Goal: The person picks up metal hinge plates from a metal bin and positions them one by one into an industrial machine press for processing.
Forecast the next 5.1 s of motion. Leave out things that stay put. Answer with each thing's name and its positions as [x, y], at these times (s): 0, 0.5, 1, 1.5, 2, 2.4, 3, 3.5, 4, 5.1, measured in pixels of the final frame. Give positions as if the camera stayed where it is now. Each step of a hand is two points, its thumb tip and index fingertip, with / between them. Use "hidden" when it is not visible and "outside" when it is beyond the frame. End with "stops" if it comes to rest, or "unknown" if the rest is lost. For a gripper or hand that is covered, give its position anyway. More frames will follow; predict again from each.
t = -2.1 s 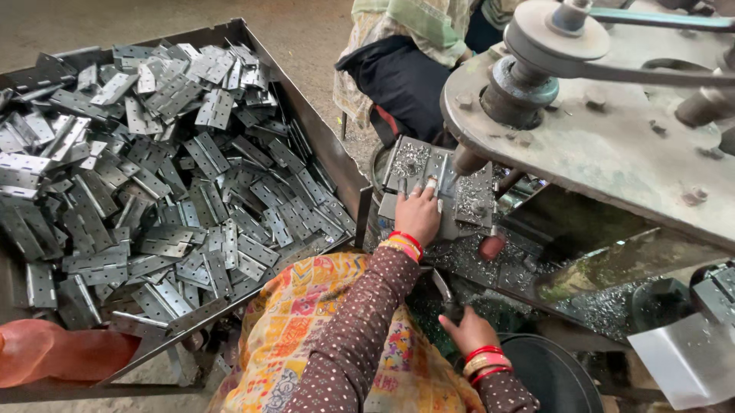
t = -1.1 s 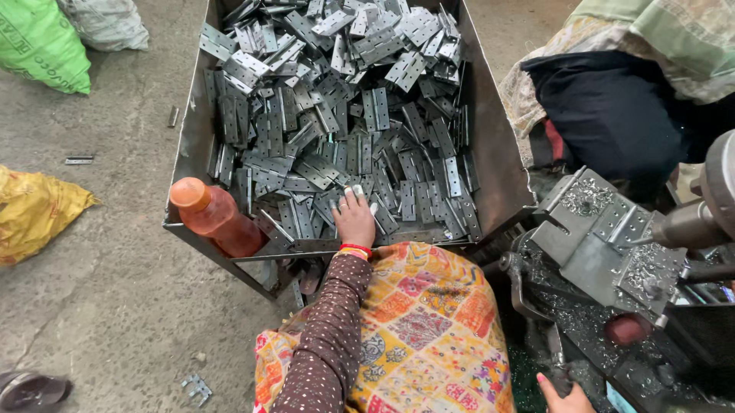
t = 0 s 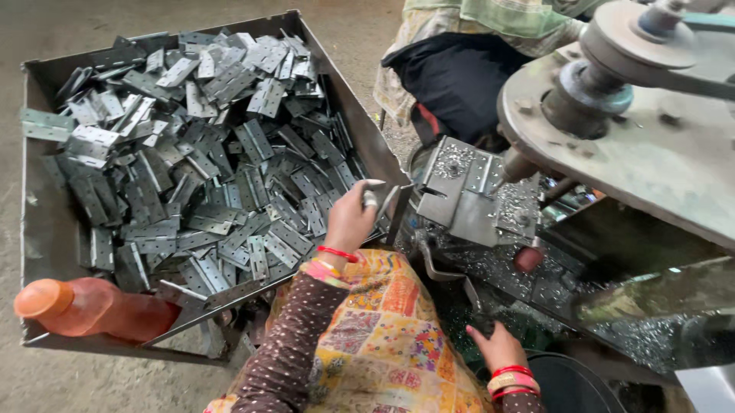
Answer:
steel hinge plate: [380, 203] [461, 209] [463, 213] [477, 213] [484, 195] [484, 195] [486, 193] [489, 185] [484, 173] [492, 169]
left hand: [371, 201]/[373, 185] [456, 225]/[465, 210] [436, 203]/[441, 193] [469, 249]/[467, 234] [479, 218]/[475, 209] [479, 215]/[474, 209] [477, 219]/[474, 216] [482, 219]/[479, 214] [478, 205]/[474, 204] [480, 201]/[478, 201]
right hand: [468, 325]/[487, 326] [469, 327]/[490, 328] [469, 325]/[490, 328] [472, 325]/[491, 325] [472, 324]/[498, 322] [477, 317]/[499, 315] [475, 324]/[495, 323] [465, 326]/[484, 327] [467, 321]/[486, 323] [465, 325]/[491, 321]

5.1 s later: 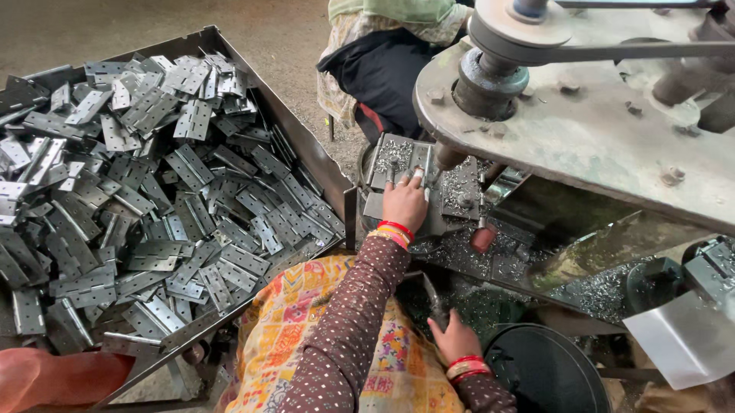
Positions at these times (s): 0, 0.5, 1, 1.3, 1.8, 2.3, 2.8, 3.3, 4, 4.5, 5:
steel hinge plate: [425, 164] [420, 187] [427, 202] [427, 204] [421, 193] [423, 189] [422, 183] [423, 175] [426, 168] stops
steel hinge plate: hidden hidden hidden hidden hidden hidden hidden hidden hidden [161, 252] [147, 245]
bent metal machine lever with black grip: [438, 309] [441, 304] [442, 303] [440, 301] [442, 306] [445, 304] [440, 311] [437, 313] [437, 316] [446, 312] [455, 307]
left hand: [421, 197]/[419, 197] [420, 220]/[417, 219] [426, 234]/[427, 220] [418, 228]/[417, 209] [422, 221]/[415, 207] [421, 215]/[418, 210] [419, 210]/[415, 205] [418, 208]/[415, 206] [411, 217]/[400, 215] [191, 262]/[167, 247] [167, 246]/[159, 234]

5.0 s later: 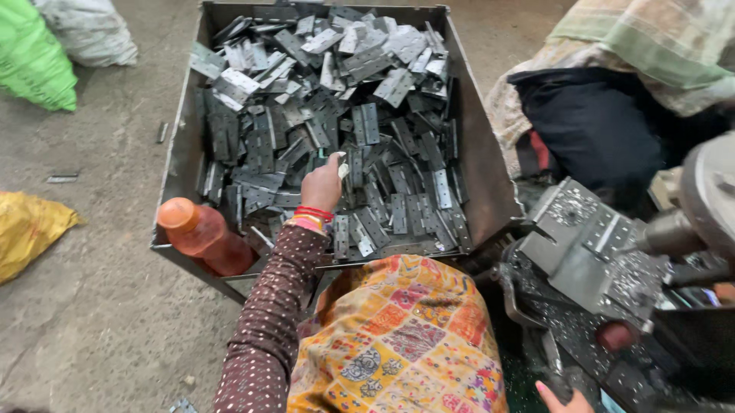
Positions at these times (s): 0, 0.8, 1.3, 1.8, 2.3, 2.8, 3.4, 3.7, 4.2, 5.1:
steel hinge plate: [331, 164] [612, 274] [610, 259] [616, 260] [622, 248] [620, 236] [630, 224] [633, 226] [620, 298] [610, 256]
bent metal machine lever with black grip: [557, 376] [551, 368] [552, 372] [539, 376] [534, 374] [533, 368] [537, 368] [544, 370] stops
left hand: [344, 173]/[342, 160] [560, 296]/[570, 268] [587, 284]/[584, 274] [592, 281]/[586, 273] [596, 277]/[588, 272] [595, 262]/[590, 260] [599, 257]/[596, 255] [597, 256]/[594, 255] [589, 309]/[595, 299] [586, 283]/[585, 267]
right hand: [533, 381]/[558, 387] [535, 374]/[555, 385] [536, 378]/[558, 388] [526, 381]/[549, 391] [523, 377]/[541, 386] [524, 378]/[546, 386] [526, 373]/[550, 380] stops

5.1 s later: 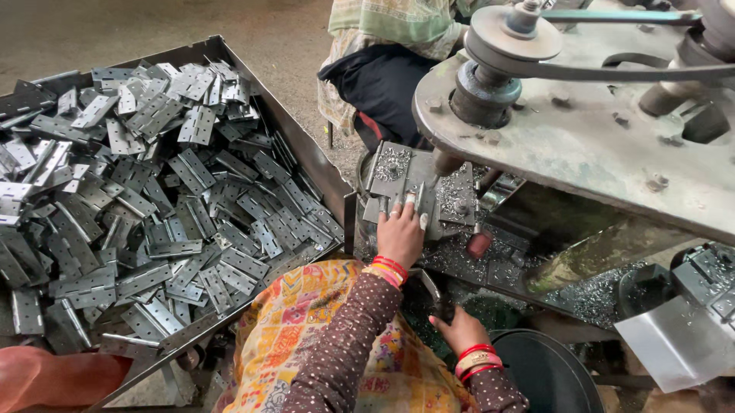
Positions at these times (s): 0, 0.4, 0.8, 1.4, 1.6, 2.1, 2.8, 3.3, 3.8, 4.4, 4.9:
steel hinge plate: [418, 201] [421, 195] [424, 189] [424, 181] [424, 179] [425, 178] [416, 174] stops
steel hinge plate: hidden hidden hidden hidden hidden hidden [200, 232] [201, 230] [372, 212] [417, 212] [416, 200]
bent metal machine lever with black grip: [442, 306] [437, 316] [435, 319] [434, 318] [437, 316] [439, 324] [460, 313] [457, 320] [446, 311] [442, 309] [432, 320]
left hand: [420, 229]/[414, 217] [421, 225]/[416, 215] [426, 213]/[420, 210] [422, 206]/[419, 206] [421, 214]/[417, 213] [424, 212]/[420, 214] [228, 223]/[188, 219] [209, 229]/[193, 224] [383, 237]/[383, 212] [428, 236]/[413, 222] [419, 225]/[413, 215]
right hand: [433, 320]/[452, 315] [428, 325]/[447, 322] [429, 329]/[449, 323] [427, 327]/[445, 325] [428, 324]/[445, 324] [428, 329]/[448, 326] [387, 299]/[411, 288] [389, 301]/[409, 298] [436, 323]/[456, 318] [430, 322]/[454, 319] [426, 327]/[446, 323]

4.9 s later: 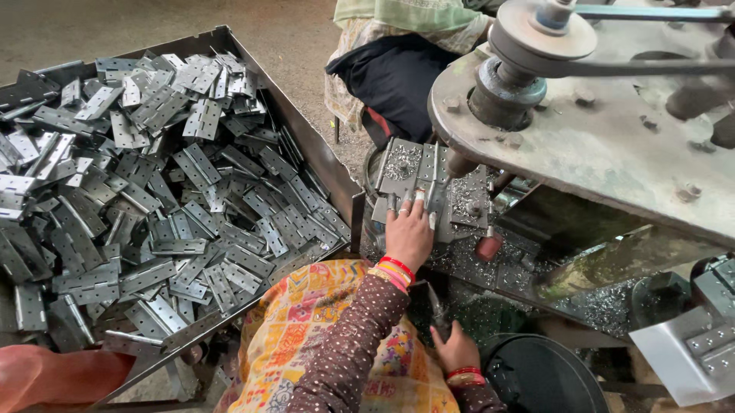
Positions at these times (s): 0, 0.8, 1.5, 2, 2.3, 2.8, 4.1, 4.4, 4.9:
steel hinge plate: [428, 198] [429, 189] [431, 180] [431, 169] [431, 197] [433, 211] [430, 196] [434, 187] [432, 187]
left hand: [431, 224]/[425, 214] [430, 219]/[424, 215] [426, 213]/[423, 210] [425, 201]/[425, 202] [428, 233]/[426, 228] [441, 235]/[442, 222] [433, 217]/[426, 211] [432, 211]/[427, 206] [434, 208]/[426, 208]

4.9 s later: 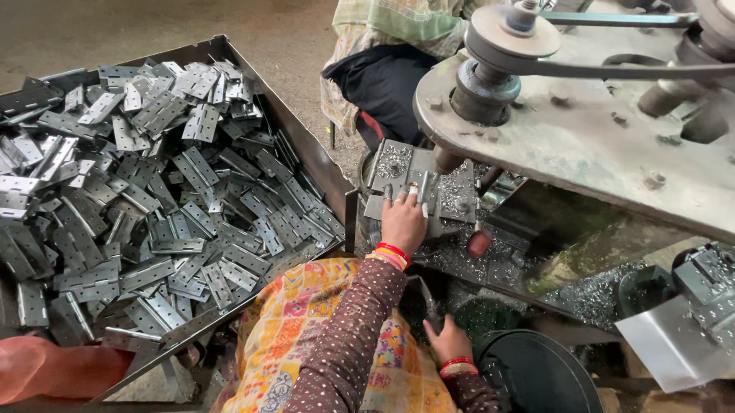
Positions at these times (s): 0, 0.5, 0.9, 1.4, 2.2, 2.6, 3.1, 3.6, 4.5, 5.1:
steel hinge plate: [421, 188] [421, 184] [421, 178] stops
steel hinge plate: hidden hidden hidden hidden [220, 235] [231, 243] [227, 220] [401, 212] [419, 197] [419, 188]
bent metal machine lever with black grip: [433, 314] [438, 310] [432, 312] [437, 317] [465, 317] [466, 315] [451, 312] [439, 306] [432, 314] [434, 313]
left hand: [424, 209]/[416, 209] [420, 211]/[417, 209] [417, 216]/[414, 213] [425, 209]/[420, 213] [224, 244]/[231, 240] [221, 246]/[223, 238] [229, 225]/[224, 212] [393, 230]/[386, 213] [418, 222]/[414, 216] [415, 211]/[414, 209]
right hand: [427, 321]/[445, 319] [430, 324]/[451, 320] [425, 321]/[443, 320] [427, 326]/[447, 321] [448, 330]/[462, 326] [448, 328]/[468, 319] [440, 325]/[460, 324] [430, 317]/[451, 314] [425, 324]/[444, 322] [428, 321]/[450, 315]

